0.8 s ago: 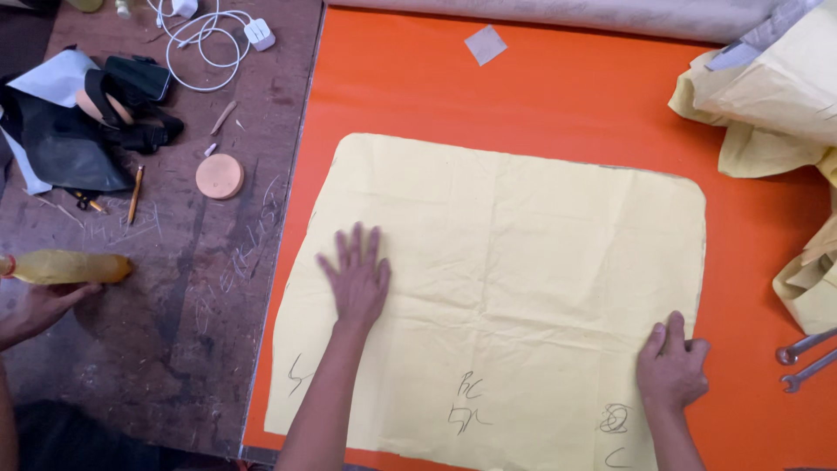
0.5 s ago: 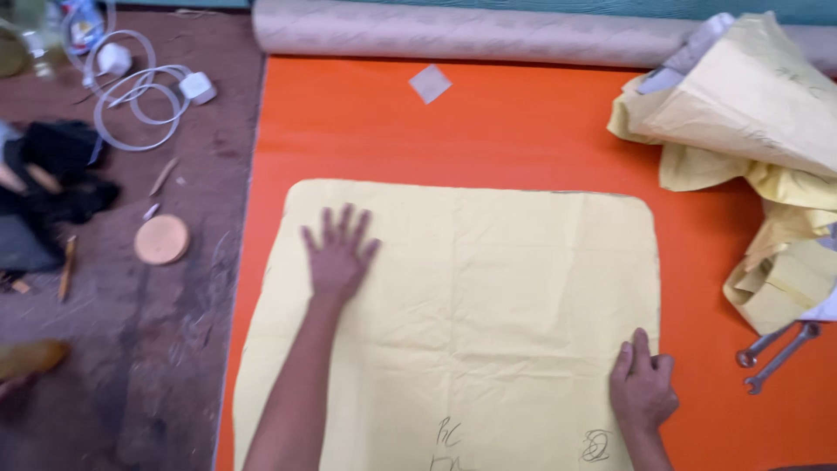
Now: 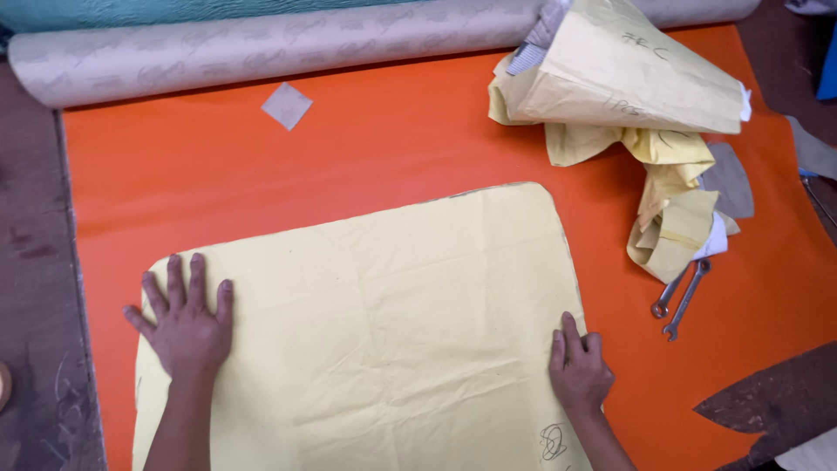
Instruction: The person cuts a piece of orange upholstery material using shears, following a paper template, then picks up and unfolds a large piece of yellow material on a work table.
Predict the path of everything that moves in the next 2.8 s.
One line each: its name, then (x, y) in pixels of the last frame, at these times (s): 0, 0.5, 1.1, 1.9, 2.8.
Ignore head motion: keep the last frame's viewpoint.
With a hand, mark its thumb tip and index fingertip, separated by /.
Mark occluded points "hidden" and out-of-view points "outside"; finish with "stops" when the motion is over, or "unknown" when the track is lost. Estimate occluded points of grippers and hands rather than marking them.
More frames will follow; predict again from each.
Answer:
yellow paper template: (379, 386) (379, 355) (383, 378) (388, 369) (370, 375)
left hand: (228, 286)/(195, 255) (233, 282)/(201, 254) (231, 288)/(191, 263) outside outside
right hand: (558, 335)/(567, 317) (556, 336)/(565, 319) (552, 341)/(557, 324) (544, 324)/(548, 311) outside/(570, 420)

